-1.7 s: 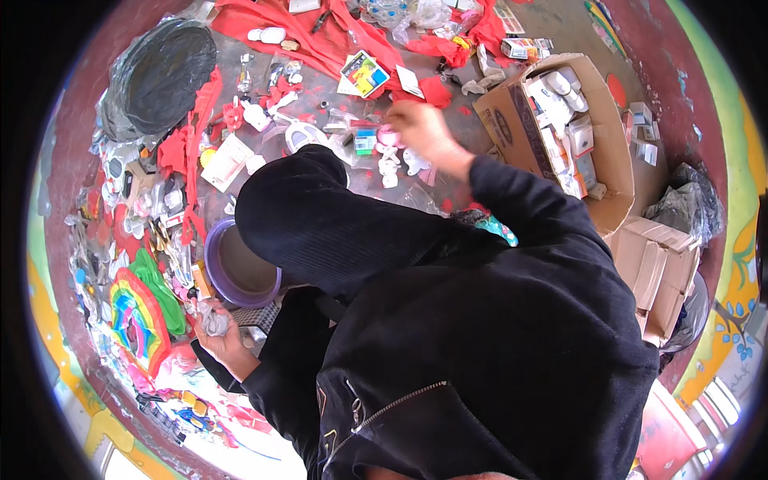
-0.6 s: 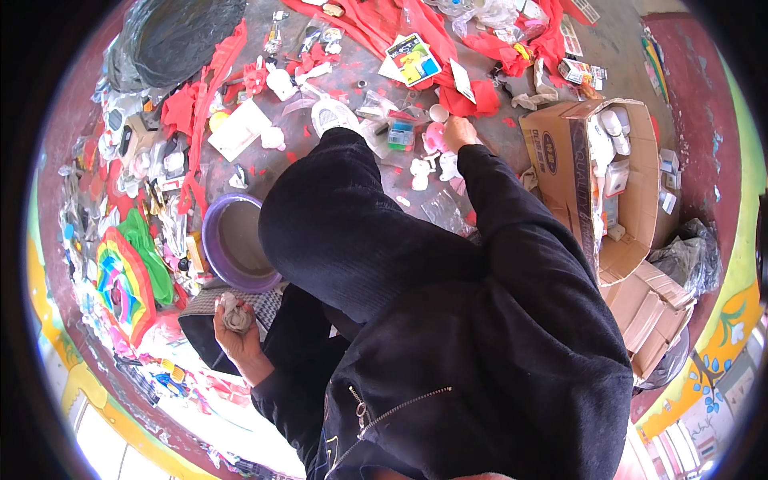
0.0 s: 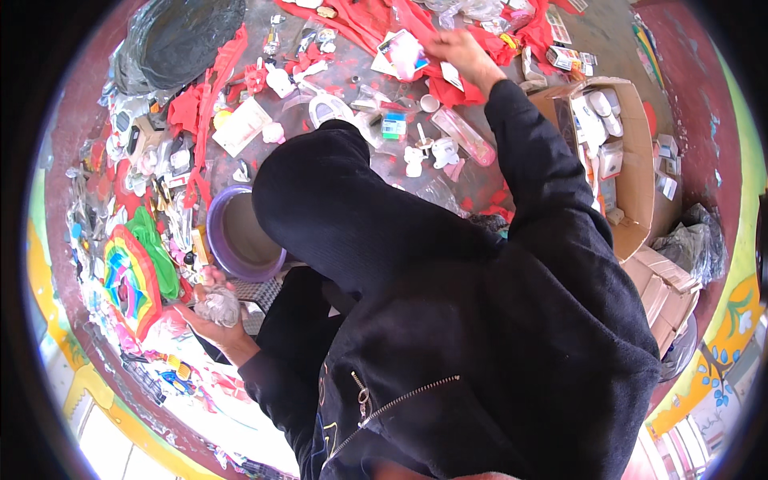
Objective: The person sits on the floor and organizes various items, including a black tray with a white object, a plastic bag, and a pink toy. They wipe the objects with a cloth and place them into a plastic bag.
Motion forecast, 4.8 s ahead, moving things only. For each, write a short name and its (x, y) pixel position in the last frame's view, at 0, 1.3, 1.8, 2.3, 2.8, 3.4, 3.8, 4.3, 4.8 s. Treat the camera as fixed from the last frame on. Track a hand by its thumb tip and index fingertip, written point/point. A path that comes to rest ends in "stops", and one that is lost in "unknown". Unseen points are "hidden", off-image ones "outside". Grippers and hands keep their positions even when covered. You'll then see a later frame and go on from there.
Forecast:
pink plastic animal toy: (404, 53) (162, 346) (148, 336) (147, 345) (151, 327) (161, 325) (155, 335) (155, 331) (161, 331)
gray-white wiping cloth: (217, 307) (204, 333) (180, 307) (175, 329) (138, 288) (151, 291) (156, 288) (160, 298) (159, 310)
left hand: (179, 301)/(201, 287) (162, 342)/(154, 296) (148, 322)/(150, 304) (150, 342)/(145, 309) (158, 309)/(154, 284) (164, 307)/(159, 285) (170, 309)/(149, 302) (171, 306)/(155, 303) (178, 295)/(163, 293)
right hand: (427, 47)/(425, 51) (150, 299)/(148, 302) (191, 343)/(151, 343) (197, 323)/(188, 336) (144, 298)/(134, 292) (149, 298)/(141, 296) (141, 284)/(139, 283) (161, 285)/(147, 299) (160, 306)/(147, 318)

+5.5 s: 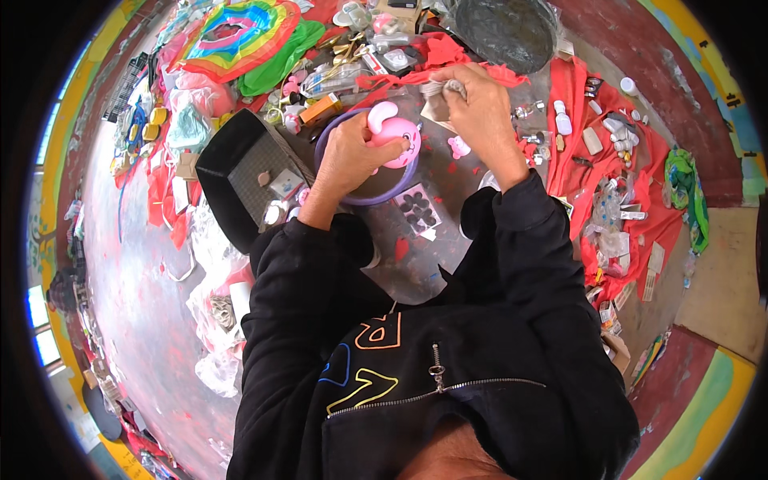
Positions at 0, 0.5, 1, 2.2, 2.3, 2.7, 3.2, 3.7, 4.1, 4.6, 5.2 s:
pink plastic animal toy: (395, 138) (382, 117) (362, 105) (349, 111) (355, 111) (361, 120) (383, 137) (373, 125) (382, 121) (390, 114) (383, 104)
gray-white wiping cloth: (440, 96) (443, 93) (387, 154) (395, 154) (426, 120) (390, 126) (401, 110) (438, 110) (432, 108) (429, 99) (455, 94)
left hand: (405, 144)/(386, 131) (367, 102)/(379, 104) (329, 103)/(350, 102) (327, 95)/(344, 84) (329, 95)/(346, 79) (343, 100)/(368, 83) (361, 103)/(383, 91) (315, 98)/(385, 87) (335, 95)/(392, 87) (400, 133)/(390, 95) (378, 119)/(382, 89)
right hand: (449, 93)/(441, 81) (453, 84)/(447, 70) (393, 156)/(382, 154) (387, 137)/(382, 123) (423, 92)/(423, 85) (387, 130)/(377, 106) (412, 110)/(402, 93) (433, 93)/(431, 77) (419, 105)/(419, 86) (430, 100)/(426, 86) (448, 85)/(449, 72)

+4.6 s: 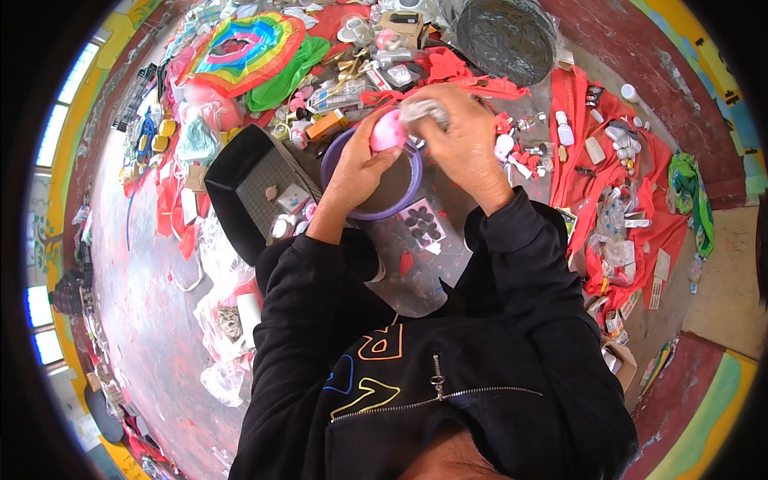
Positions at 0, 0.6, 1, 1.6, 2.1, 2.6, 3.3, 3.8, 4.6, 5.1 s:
pink plastic animal toy: (389, 131) (381, 122) (376, 119) (391, 129) (376, 139) (356, 128) (348, 122) (385, 107) (368, 131) (388, 141)
gray-white wiping cloth: (424, 115) (449, 109) (427, 133) (446, 128) (461, 116) (397, 157) (406, 160) (419, 126) (398, 139) (419, 128)
left hand: (398, 149)/(388, 112) (377, 136)/(380, 106) (373, 132)/(378, 105) (364, 138)/(386, 107) (342, 115)/(379, 107) (321, 122)/(349, 110) (318, 123)/(362, 101) (325, 111)/(375, 103) (375, 135)/(386, 114) (388, 137)/(398, 116)
right hand: (425, 116)/(420, 103) (442, 101)/(443, 88) (427, 123)/(421, 108) (427, 123)/(430, 117) (465, 77)/(461, 78) (385, 150)/(385, 138) (393, 114)/(390, 124) (400, 126)/(405, 97) (398, 128)/(391, 114) (417, 118)/(410, 106)

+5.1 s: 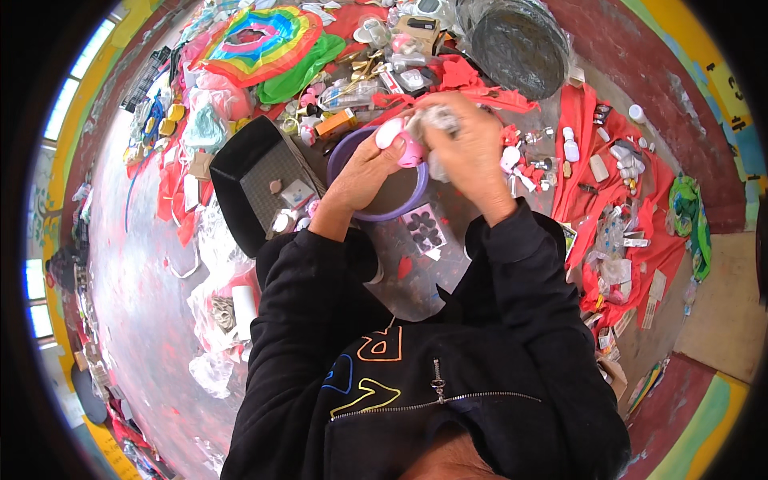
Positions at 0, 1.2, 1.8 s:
pink plastic animal toy: (402, 143) (404, 147) (398, 114)
gray-white wiping cloth: (436, 132) (477, 131) (449, 145)
left hand: (403, 139)/(414, 119) (393, 138)/(392, 99) (377, 123)/(382, 112)
right hand: (434, 122)/(428, 109) (453, 125)/(448, 113) (420, 126)/(427, 122)

